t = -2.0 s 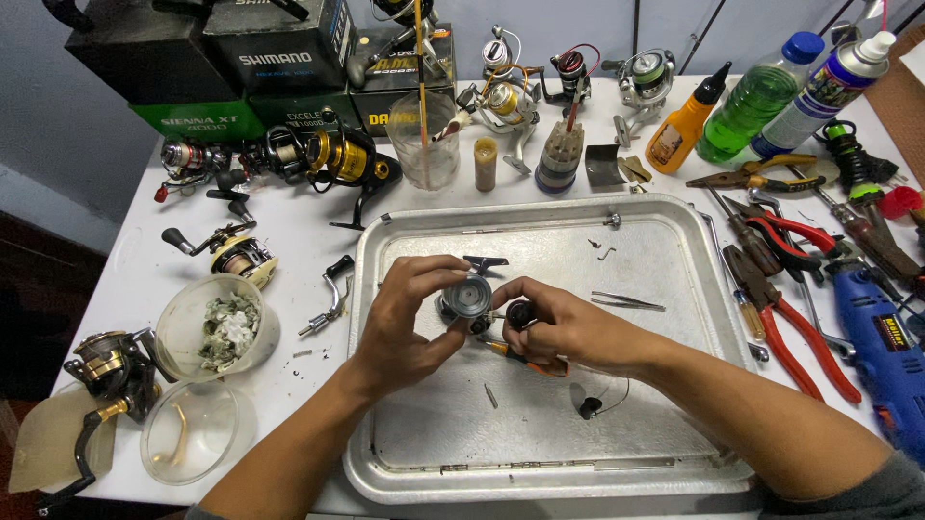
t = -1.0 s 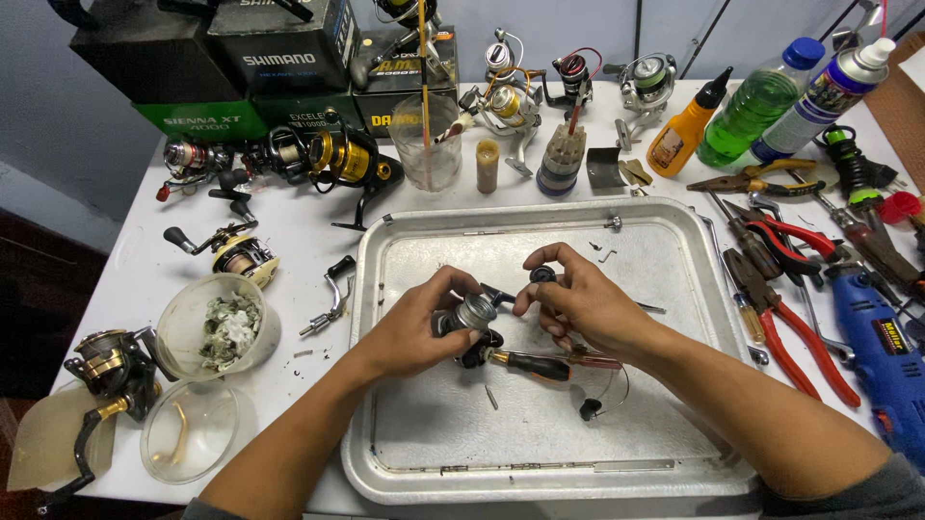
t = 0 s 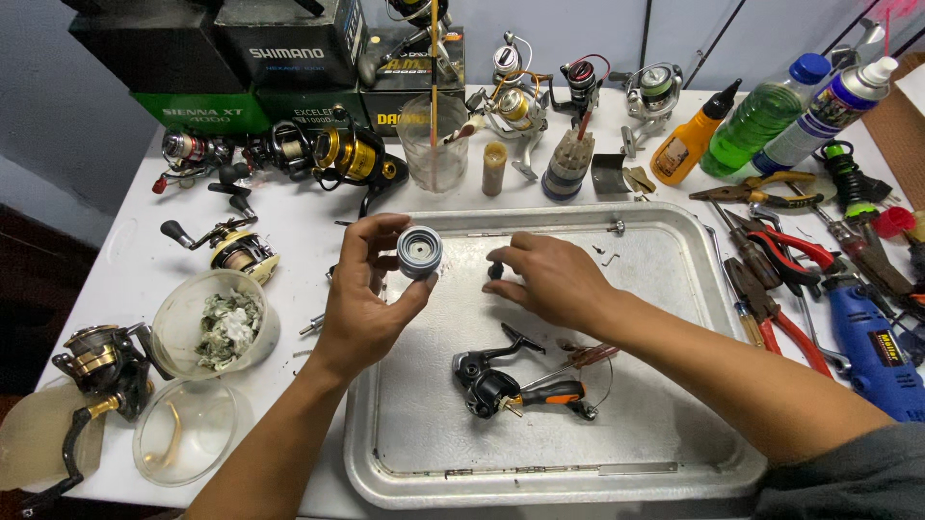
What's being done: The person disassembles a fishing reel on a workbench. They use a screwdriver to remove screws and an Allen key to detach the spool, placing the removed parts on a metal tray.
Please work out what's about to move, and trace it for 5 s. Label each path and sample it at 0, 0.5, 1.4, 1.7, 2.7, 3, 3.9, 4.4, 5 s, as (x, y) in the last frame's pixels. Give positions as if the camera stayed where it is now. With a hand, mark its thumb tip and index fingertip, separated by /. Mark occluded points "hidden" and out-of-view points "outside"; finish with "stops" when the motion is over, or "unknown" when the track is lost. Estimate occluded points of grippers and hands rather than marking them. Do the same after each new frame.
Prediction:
silver reel spool: (419, 250) (439, 260) (455, 271) (472, 302) (460, 327) (462, 329) (470, 334) (473, 335) (465, 329)
metal tweezers: hidden hidden (626, 307) (613, 276) (512, 327) (517, 332) (522, 326) (526, 315) (522, 330)
left hand: (433, 281)/(402, 225) (448, 282)/(433, 232) (469, 292)/(450, 244) (488, 331)/(473, 278) (492, 327)/(472, 309) (493, 330)/(475, 305) (497, 334)/(482, 312) (501, 337)/(485, 317) (492, 333)/(479, 309)
right hand: (495, 289)/(496, 265) (494, 285)/(492, 247) (632, 314)/(628, 298) (604, 294)/(618, 279) (497, 332)/(497, 318) (493, 333)/(493, 322) (500, 333)/(505, 322) (506, 322)/(501, 315) (491, 342)/(491, 331)

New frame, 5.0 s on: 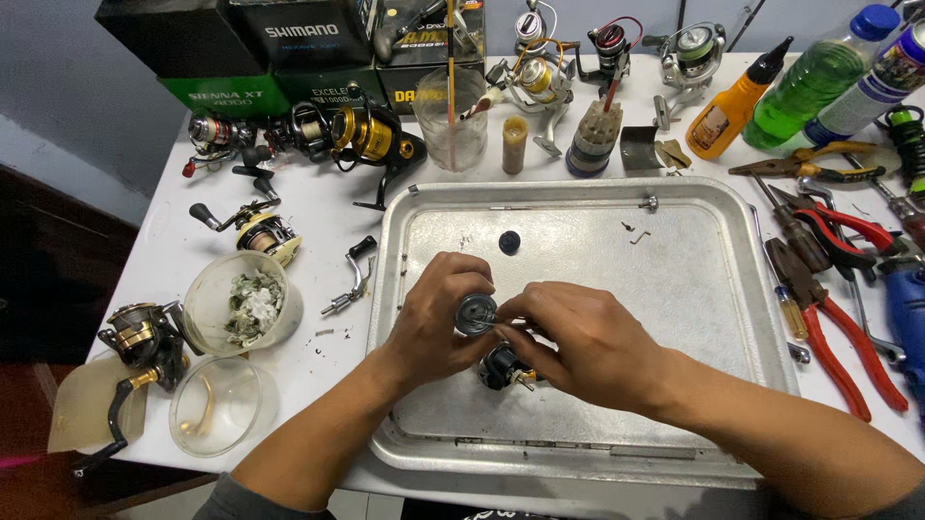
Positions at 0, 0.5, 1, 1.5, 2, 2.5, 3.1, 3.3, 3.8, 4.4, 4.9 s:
silver reel spool: (476, 313) (485, 309) (476, 298) (461, 302) (469, 306) (475, 307) (446, 282) (450, 271) (387, 237) (402, 245) (378, 234)
metal tweezers: (513, 322) (513, 323) (513, 323) (524, 283) (522, 295) (529, 307) (547, 249) (556, 235) (488, 229) (468, 209) (457, 220)
thin wire retaining clip: hidden hidden hidden hidden hidden hidden (506, 240) (513, 228) (462, 232) hidden hidden
left hand: (504, 318)/(489, 294) (498, 314)/(495, 290) (505, 300)/(480, 275) (504, 297)/(482, 268) (500, 294)/(490, 272) (504, 297)/(492, 282) (482, 288)/(460, 266) (465, 283)/(453, 245) (418, 254)/(375, 199) (434, 265)/(403, 209) (415, 251)/(378, 203)
right hand: (501, 328)/(501, 317) (503, 333)/(505, 327) (497, 327)/(495, 317) (524, 286)/(516, 279) (511, 299)/(505, 280) (504, 304)/(503, 290) (542, 251)/(538, 244) (548, 238)/(546, 231) (477, 229)/(485, 222) (467, 220)/(471, 208) (452, 222)/(456, 213)

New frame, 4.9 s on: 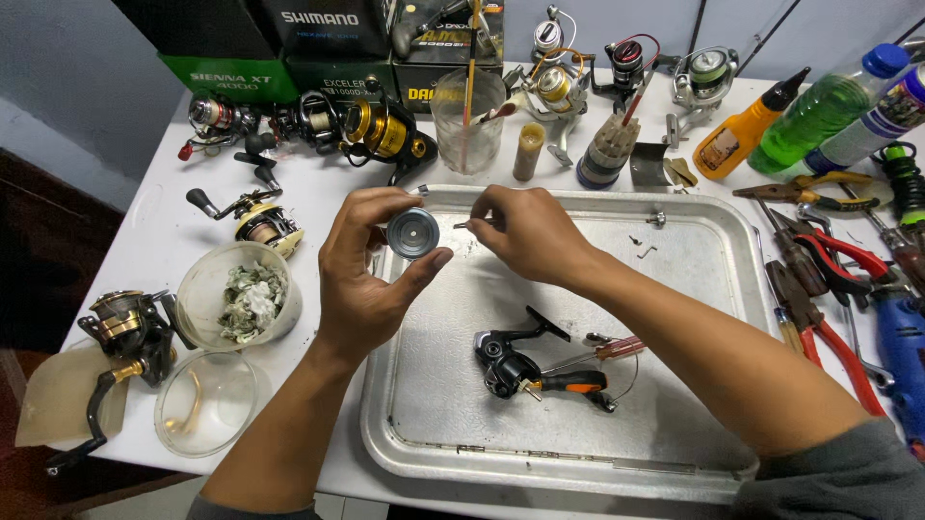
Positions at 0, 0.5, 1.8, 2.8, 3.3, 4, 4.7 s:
silver reel spool: (413, 233) (412, 236) (427, 238) (478, 273) (484, 279) (476, 275) (474, 273)
metal tweezers: (477, 224) (473, 235) (479, 242) (505, 261) (523, 275) (524, 279) (523, 282)
left hand: (450, 253)/(416, 201) (446, 253)/(412, 204) (459, 255)/(432, 206) (493, 289)/(495, 239) (498, 302)/(505, 246) (496, 297)/(500, 246) (499, 294)/(496, 242)
right hand: (473, 225)/(476, 216) (470, 243)/(474, 233) (481, 248)/(481, 235) (513, 277)/(501, 265) (523, 281)/(512, 269) (526, 276)/(517, 276) (529, 285)/(518, 279)

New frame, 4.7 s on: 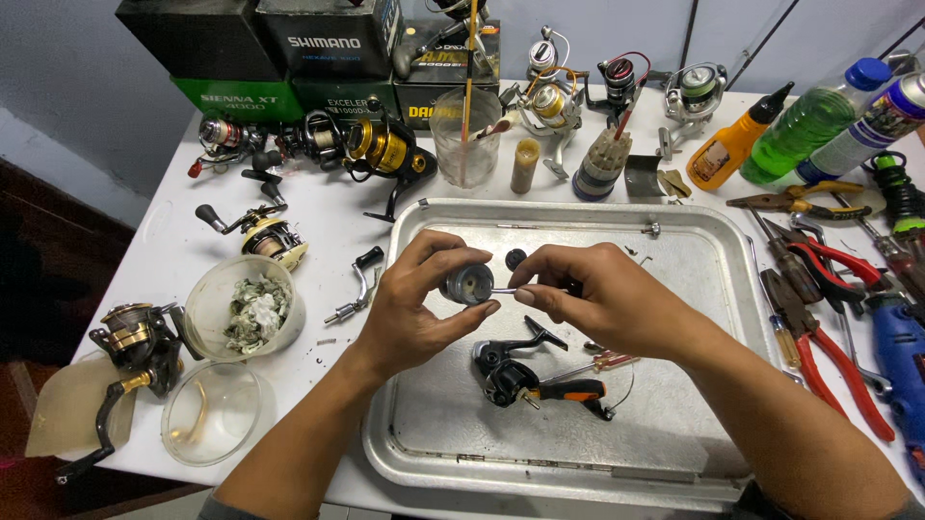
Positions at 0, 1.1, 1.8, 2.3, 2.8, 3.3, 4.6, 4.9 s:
silver reel spool: (468, 283) (471, 282) (469, 283) (422, 243) (422, 243) (439, 256) (470, 276) (468, 276)
metal tweezers: (516, 292) (521, 287) (505, 295) (529, 241) (473, 245) (511, 218) (494, 277) (494, 278)
silver metal washer: hidden (484, 290) (484, 290) (493, 241) (456, 248) hidden hidden hidden
brownish drag washer: hidden hidden hidden (424, 244) (424, 245) (440, 256) (472, 278) (472, 279)
left hand: (493, 303)/(489, 253) (491, 296)/(494, 252) (494, 299)/(492, 254) (456, 264)/(441, 223) (448, 257)/(428, 214) (464, 274)/(449, 225) (491, 291)/(489, 248) (490, 292)/(485, 249)
right hand: (522, 294)/(511, 289) (523, 292)/(512, 276) (520, 290)/(511, 289) (526, 244)/(522, 233) (475, 235)/(477, 238) (502, 222)/(498, 211) (500, 280)/(495, 269) (499, 280)/(496, 272)

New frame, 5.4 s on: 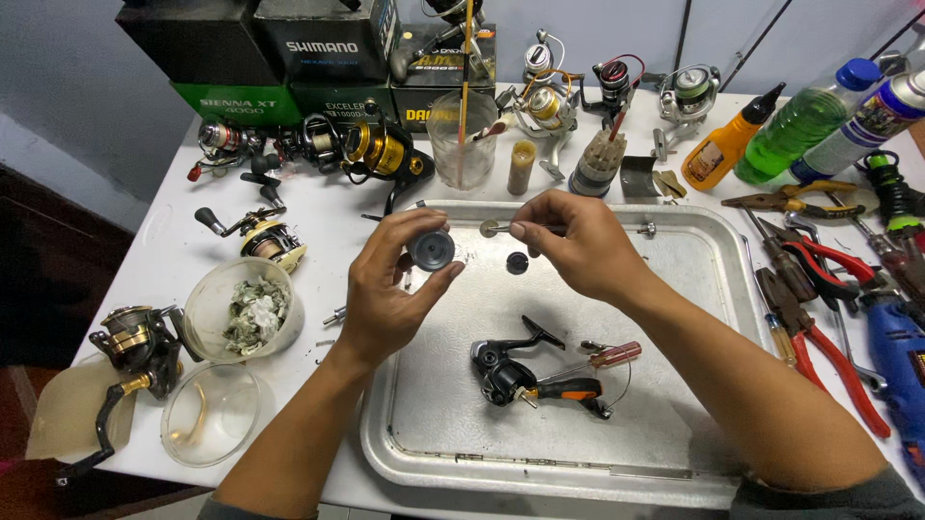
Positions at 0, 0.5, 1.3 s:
metal tweezers: (517, 228) (483, 244) (472, 239)
brownish drag washer: (488, 228) (469, 247) (469, 249)
right hand: (513, 223)/(512, 218) (484, 241)/(489, 240) (475, 236)/(479, 233)

